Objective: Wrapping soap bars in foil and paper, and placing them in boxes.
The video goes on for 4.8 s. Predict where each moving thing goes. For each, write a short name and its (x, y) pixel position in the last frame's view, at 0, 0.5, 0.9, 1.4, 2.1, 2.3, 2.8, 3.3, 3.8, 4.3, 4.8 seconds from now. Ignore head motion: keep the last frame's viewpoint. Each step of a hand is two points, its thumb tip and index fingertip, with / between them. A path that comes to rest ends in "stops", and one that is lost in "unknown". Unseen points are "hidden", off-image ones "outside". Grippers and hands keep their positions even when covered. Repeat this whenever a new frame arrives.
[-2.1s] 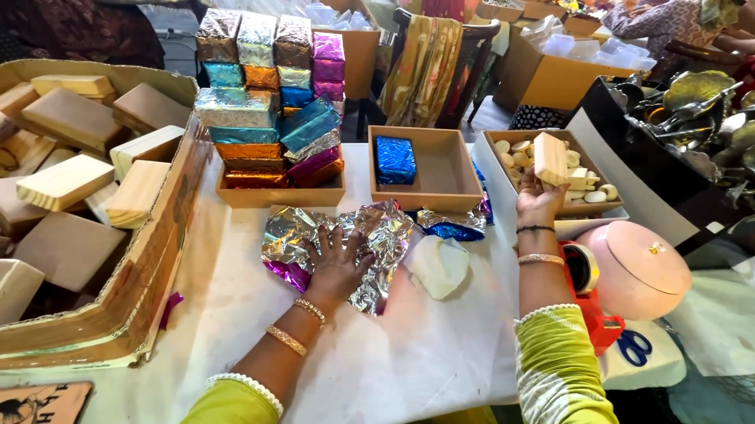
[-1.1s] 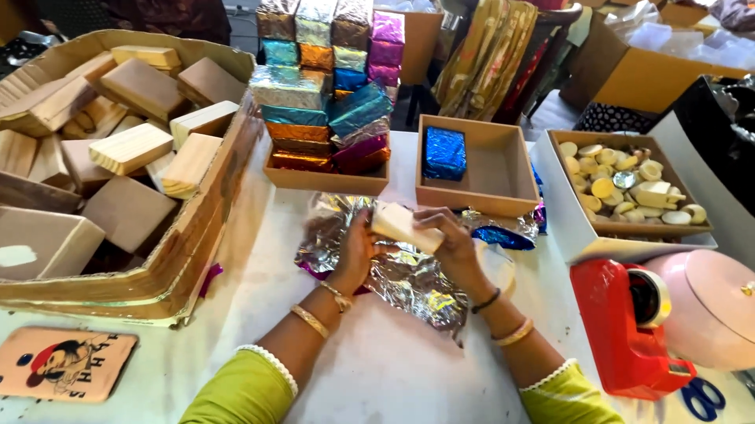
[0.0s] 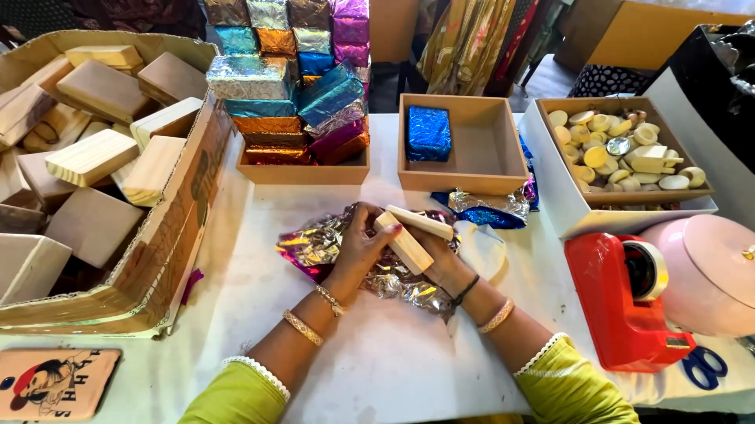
light pine wooden box: (410, 236) (406, 233) (397, 234) (398, 244) (401, 239) (397, 239) (403, 235) (398, 238) (396, 234) (389, 226) (264, 176)
left hand: (400, 228)/(385, 220) (386, 219)/(372, 218) (387, 219)/(370, 219) (392, 227)/(373, 219) (383, 218)/(377, 222) (381, 216)/(377, 215) (389, 218)/(377, 220) (389, 221)/(373, 217) (378, 212)/(371, 205) (367, 208)/(371, 203) (282, 158)/(260, 140)
right hand: (407, 222)/(392, 220) (404, 220)/(386, 221) (410, 224)/(392, 219) (412, 230)/(394, 219) (418, 226)/(397, 223) (417, 219)/(394, 216) (420, 218)/(398, 218) (411, 227)/(393, 221) (410, 226)/(405, 210) (404, 227)/(405, 210) (410, 220)/(409, 216)

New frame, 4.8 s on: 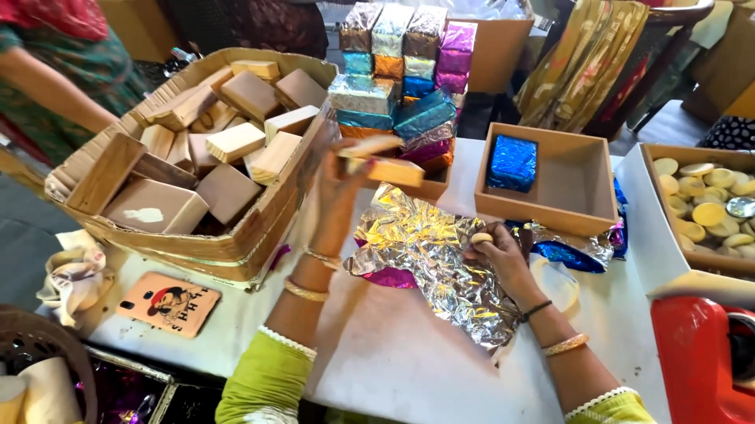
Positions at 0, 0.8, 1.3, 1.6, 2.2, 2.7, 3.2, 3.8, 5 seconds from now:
light pine wooden box: (380, 161) (250, 132) (254, 131) (265, 137) stops
wooden box with pinkish-brown lid: (291, 121) (291, 121) (291, 121) (293, 119) (339, 123) (468, 258) (471, 258) (473, 261) (457, 257)
small round wooden disc: (481, 239) (470, 243) (468, 246) (468, 248) (468, 240) (727, 223) hidden hidden hidden
left hand: (373, 162)/(357, 144) (268, 114)/(270, 106) (296, 128)/(284, 113) (298, 135)/(272, 116) (381, 154)/(329, 132) (479, 280)/(474, 244) (470, 296)/(473, 250) (469, 284)/(465, 240) (460, 239)/(448, 239)
right hand: (480, 239)/(479, 235) (467, 246)/(468, 239) (463, 250)/(466, 243) (464, 251)/(467, 246) (465, 246)/(467, 235) (716, 231)/(740, 220) (584, 212)/(576, 198) (493, 293)/(487, 229) (457, 273)/(463, 252)

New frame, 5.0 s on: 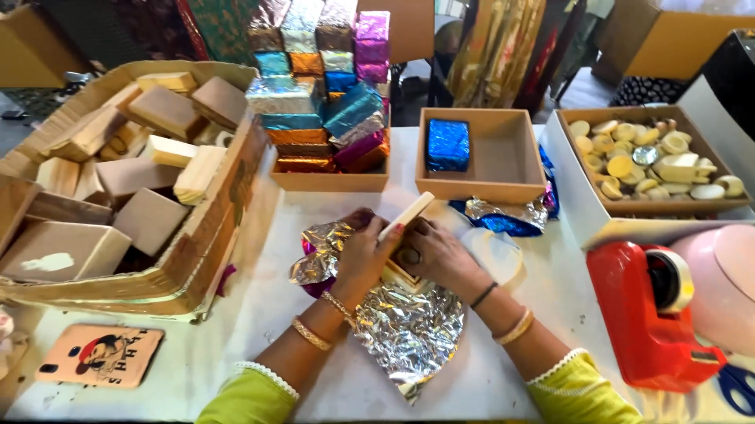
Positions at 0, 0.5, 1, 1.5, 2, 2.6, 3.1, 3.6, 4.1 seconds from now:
wooden box with pinkish-brown lid: (403, 245) (402, 241) (421, 252) (426, 250) (425, 246) (418, 255) (425, 245) (414, 245) (411, 249)
white cloth: (495, 256) (495, 256) (495, 256) (495, 256) (484, 250) (423, 227) (442, 214) (426, 258) (420, 266)
left hand: (398, 228)/(389, 229) (398, 232)/(385, 239) (404, 237)/(394, 237) (407, 235)/(396, 222) (428, 282)/(415, 226) (433, 288)/(407, 211) (434, 278)/(409, 208) (400, 230)/(396, 218) (402, 232)/(405, 226)
right hand: (403, 260)/(406, 239) (400, 266)/(400, 244) (596, 173)/(661, 156) (456, 228)/(469, 223) (485, 242)/(495, 231) (428, 232)/(424, 209) (449, 216)/(441, 214) (410, 273)/(409, 259) (422, 279)/(415, 267)

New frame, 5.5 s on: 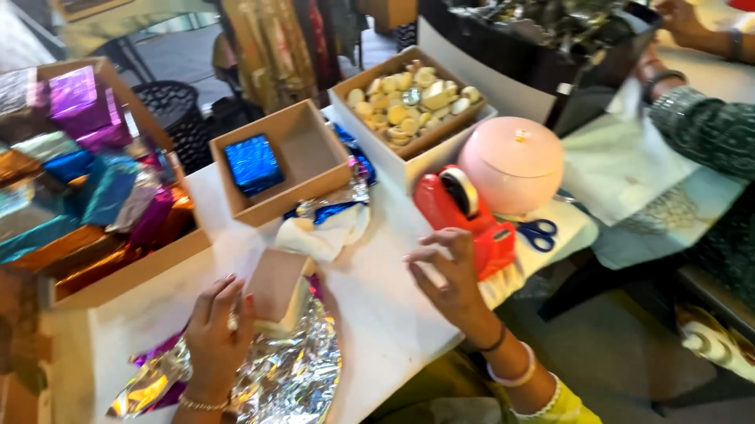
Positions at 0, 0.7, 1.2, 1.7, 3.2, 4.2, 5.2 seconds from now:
yellow and pink floral pouch: hidden hidden hidden hidden (424, 157) (418, 143) (391, 149)
left hand: (248, 298)/(239, 281) (324, 262)/(323, 251) (349, 207)/(349, 199) (408, 159)/(410, 159) (419, 135)/(424, 127) (408, 115)/(404, 110) (402, 95)/(376, 95)
right hand: (412, 264)/(411, 257) (521, 151)/(523, 130) (514, 135)/(509, 120) (454, 123)/(443, 123) (446, 117)/(444, 114) (446, 124)/(444, 120) (455, 135)/(451, 124)

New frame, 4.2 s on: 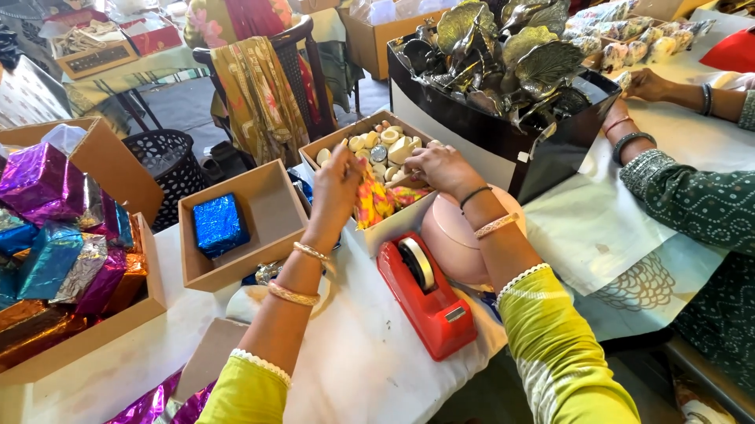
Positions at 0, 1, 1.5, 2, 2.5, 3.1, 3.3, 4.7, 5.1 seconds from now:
yellow and pink floral pouch: (373, 198) (343, 204) (310, 184) (291, 262) (237, 309) (253, 313) (251, 310) (220, 287) (233, 290)
left hand: (362, 171)/(358, 166) (352, 154)/(328, 153) (288, 130)/(270, 143) (266, 209)/(250, 220) (206, 277)/(204, 288) (260, 359)/(245, 323) (256, 338)/(246, 319) (195, 293)/(190, 300) (226, 312)/(220, 312)
right hand: (410, 175)/(409, 172) (421, 185)/(416, 175) (397, 206)/(394, 201) (372, 207)/(381, 195) (248, 305)/(234, 286) (247, 296)/(240, 287) (244, 283)/(234, 284) (252, 270)/(248, 262) (262, 317)/(246, 301)

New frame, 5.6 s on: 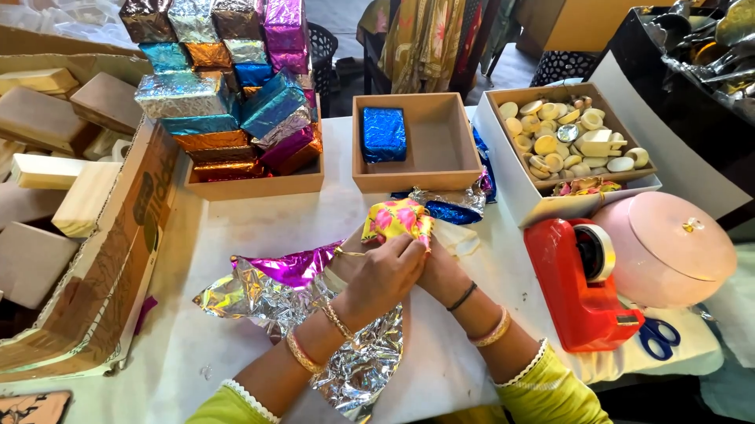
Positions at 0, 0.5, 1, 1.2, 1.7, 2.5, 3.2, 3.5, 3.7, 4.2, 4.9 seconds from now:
wooden box with pinkish-brown lid: (348, 261) (348, 261) (348, 261) (348, 261) (348, 261) (348, 261) (348, 261) (348, 261) (348, 261) (381, 247) (364, 238)
yellow and pink floral pouch: (398, 221) (413, 214) (401, 209) (398, 215) (418, 216) (411, 211) (398, 218) (386, 218) (384, 214) (435, 187) (398, 200)
left hand: (424, 260)/(423, 248) (392, 240)/(385, 191) (335, 191)/(345, 193) (329, 188)/(341, 187) (360, 200)/(377, 203) (383, 217)/(386, 208) (394, 226)/(395, 195) (389, 219)/(384, 199) (383, 219)/(380, 201) (386, 276)/(368, 218) (367, 265)/(346, 224)
right hand: (395, 247)/(386, 222) (401, 229)/(403, 209) (416, 219)/(432, 159) (405, 252)/(395, 198) (433, 208)/(433, 185) (429, 192)/(432, 187) (406, 221)/(400, 186) (396, 232)/(393, 202) (384, 245)/(394, 202) (433, 198)/(429, 188) (392, 216)/(386, 206)

